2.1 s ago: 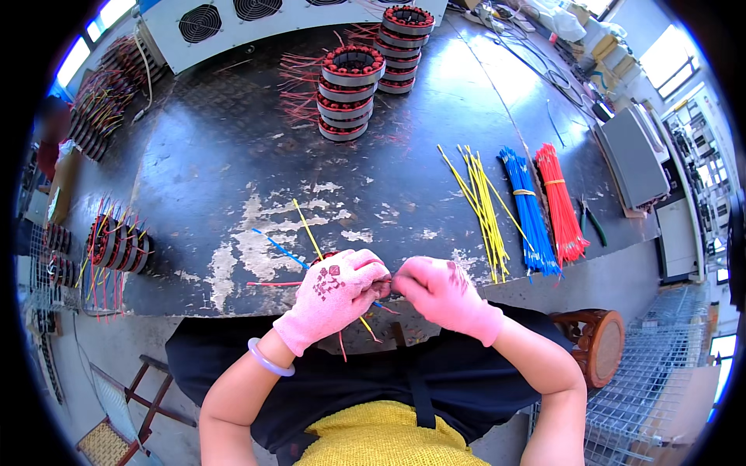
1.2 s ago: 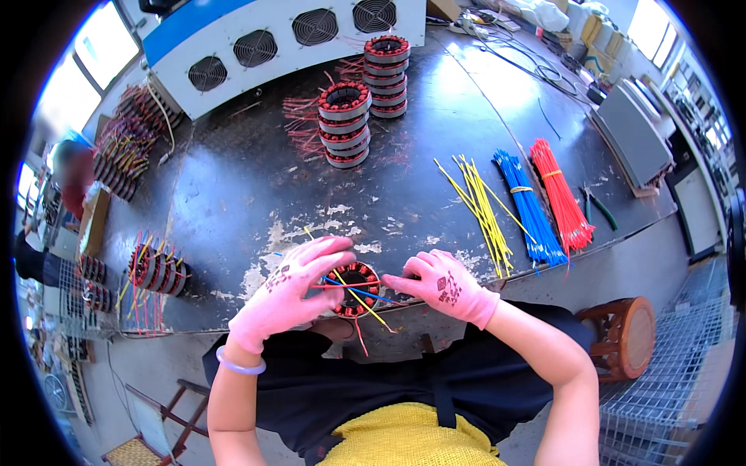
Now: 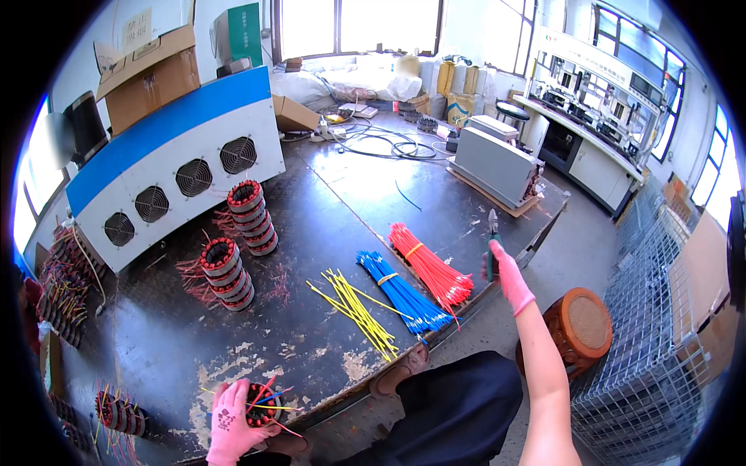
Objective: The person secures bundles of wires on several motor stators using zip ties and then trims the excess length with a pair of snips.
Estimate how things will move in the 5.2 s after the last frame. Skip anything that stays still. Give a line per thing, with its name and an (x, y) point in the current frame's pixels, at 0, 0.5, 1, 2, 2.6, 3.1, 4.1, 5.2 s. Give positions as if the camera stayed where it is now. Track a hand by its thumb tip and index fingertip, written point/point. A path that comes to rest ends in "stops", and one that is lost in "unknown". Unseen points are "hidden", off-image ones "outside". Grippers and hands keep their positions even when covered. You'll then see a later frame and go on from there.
red-wound motor stator with colored leads: (258, 405) (254, 395) (253, 394) (253, 393) (254, 393) (254, 393) (256, 390) (251, 385)
green-handled snips: (492, 242) (325, 392) (314, 392) (315, 391) (311, 391) (308, 383) stops
left hand: (279, 434)/(243, 382) (266, 423)/(248, 370) (266, 421)/(250, 368) (266, 420)/(242, 367) (266, 420)/(242, 368) (268, 419)/(242, 367) (275, 415)/(242, 368) (275, 401)/(229, 373)
right hand: (491, 246)/(483, 255) (331, 396)/(326, 409) (315, 391)/(320, 409) (316, 389)/(325, 411) (309, 390)/(321, 409) (309, 383)/(315, 399) (310, 383)/(322, 402) (315, 377)/(323, 398)

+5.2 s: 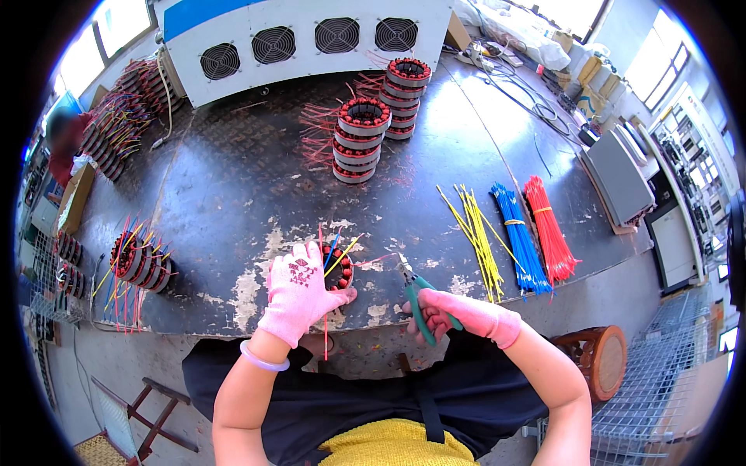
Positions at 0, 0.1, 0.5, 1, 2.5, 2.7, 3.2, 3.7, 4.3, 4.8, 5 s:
red-wound motor stator with colored leads: (331, 270) (332, 270) (332, 271) (329, 270) (290, 273) (280, 279) (104, 247) (118, 248) stops
green-handled snips: (418, 291) (413, 297) (408, 291) (423, 279) (583, 244) stops
left hand: (352, 297)/(308, 248) (353, 298)/(310, 246) (353, 299)/(312, 248) (349, 298)/(310, 248) (306, 304)/(269, 248) (307, 306)/(269, 255) (124, 268)/(98, 220) (141, 271)/(115, 222) (150, 269)/(121, 210) (143, 277)/(117, 218) (145, 277)/(115, 217)
right hand: (421, 288)/(407, 312) (414, 294)/(404, 318) (407, 283)/(402, 309) (420, 288)/(427, 297) (383, 247)/(373, 212) (380, 224)/(371, 194) (367, 312)/(352, 276) (370, 307)/(356, 274) (375, 297)/(358, 265) (373, 307)/(358, 274) (372, 305)/(358, 271)

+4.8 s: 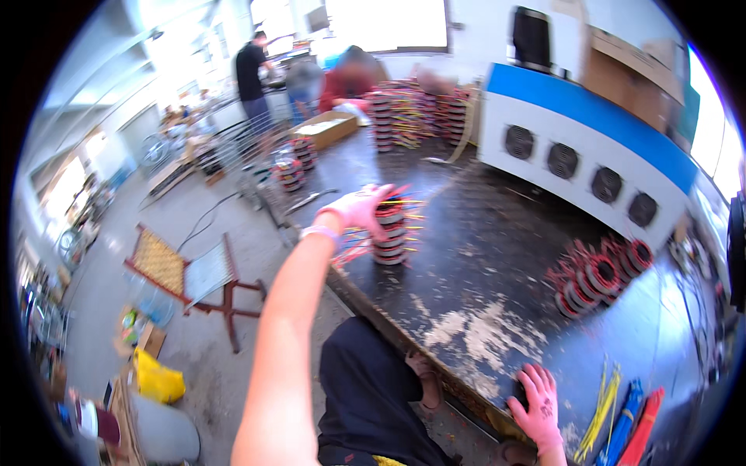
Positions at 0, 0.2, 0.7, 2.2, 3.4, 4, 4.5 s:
red-wound motor stator with colored leads: (388, 211) (391, 210) (405, 214) stops
red-wound motor stator: (600, 276) (600, 276) (600, 276) (524, 388) (496, 399) stops
left hand: (381, 241)/(392, 185) (384, 242)/(391, 183) (413, 230)/(416, 171) (502, 408)/(522, 405) (517, 390)/(525, 384) (531, 394)/(538, 387) (522, 404)/(531, 400)
right hand: (509, 403)/(521, 375) (510, 401)/(523, 373) (519, 392)/(531, 369) (597, 431)/(602, 432) (497, 435)/(505, 431) (524, 401)/(518, 405) (532, 424)/(541, 416)

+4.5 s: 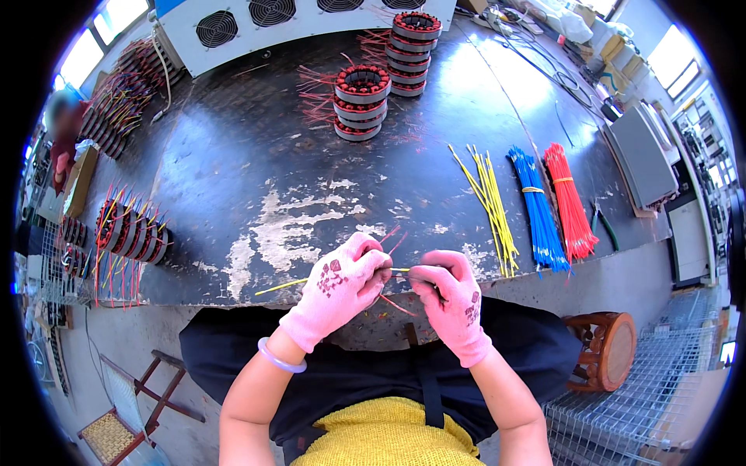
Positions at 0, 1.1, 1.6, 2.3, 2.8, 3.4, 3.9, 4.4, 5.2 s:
yellow wire: (329, 276) (338, 282) (341, 286) (337, 285) (341, 287) (342, 287) (329, 287) stops
left hand: (382, 274)/(387, 263) (394, 283)/(395, 274) (393, 286)/(397, 277) (397, 287)/(397, 277) (397, 290)/(397, 279) (392, 288)/(397, 280) (388, 293)/(390, 282) (386, 286)/(390, 276) (393, 290)/(392, 283)
right hand: (416, 283)/(416, 271) (415, 292)/(411, 262) (415, 292)/(415, 274) (411, 284)/(402, 289) (418, 277)/(417, 284) (417, 295)/(416, 298) (461, 250)/(458, 271) (406, 287)/(408, 271) (417, 285)/(421, 276)

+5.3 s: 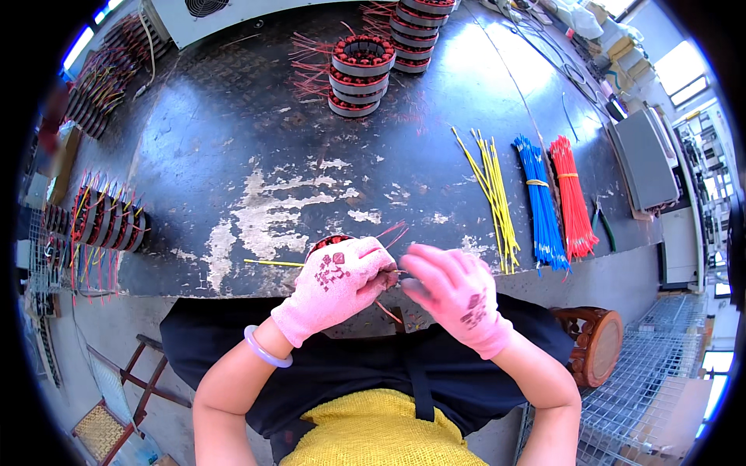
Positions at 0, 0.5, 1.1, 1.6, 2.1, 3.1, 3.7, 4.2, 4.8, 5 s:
red-wound motor stator: (337, 261) (345, 274) (344, 259) (346, 255) (370, 267) (338, 266) stops
blue wire: hidden hidden hidden (531, 230) (322, 286) (315, 267) (328, 268) (324, 269) stops
left hand: (384, 281)/(384, 272) (345, 256)/(360, 243) (359, 255)/(365, 232) (359, 255)/(366, 229) (391, 302)/(427, 303) (375, 266)/(380, 255) (392, 277)/(391, 263) stops
right hand: (411, 283)/(406, 257) (407, 286)/(381, 268) (559, 262)/(551, 287) (535, 285)/(523, 295) (470, 315)/(467, 301) (406, 269)/(408, 258) (403, 257)/(402, 250) (403, 282)/(398, 267) (407, 272)/(406, 262) (413, 286)/(406, 263)

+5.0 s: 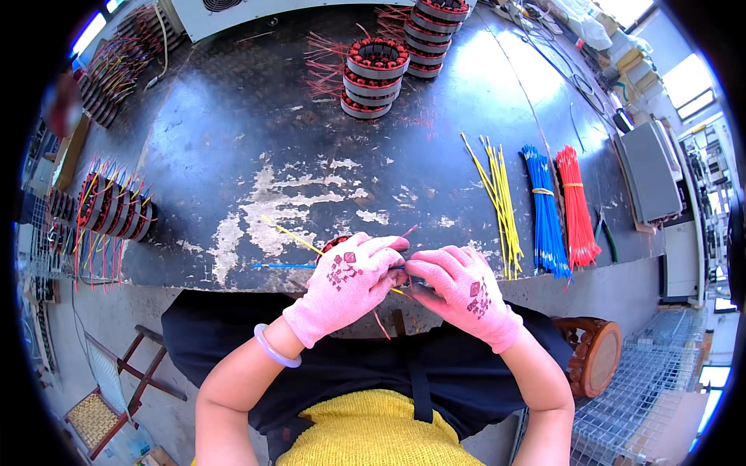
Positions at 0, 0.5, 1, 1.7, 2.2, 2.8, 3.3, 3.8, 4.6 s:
blue wire: (329, 267) (330, 266) (332, 267) (330, 269) (334, 269) (320, 268) (321, 268) (319, 267) (309, 270)
left hand: (395, 278)/(400, 264) (393, 278)/(398, 267) (397, 280)/(396, 270) (393, 282)/(397, 271) (394, 281)/(397, 274) (376, 278)/(384, 270) (378, 279)/(386, 272) (378, 281)/(388, 274) (345, 255)/(362, 240)
right hand: (418, 288)/(412, 265) (406, 266)/(409, 267) (412, 274)/(410, 269) (411, 279)/(420, 264) (416, 284)/(417, 278) (439, 307)/(442, 291) (402, 275)/(398, 287) (402, 272)/(405, 282) (405, 285)/(378, 270)

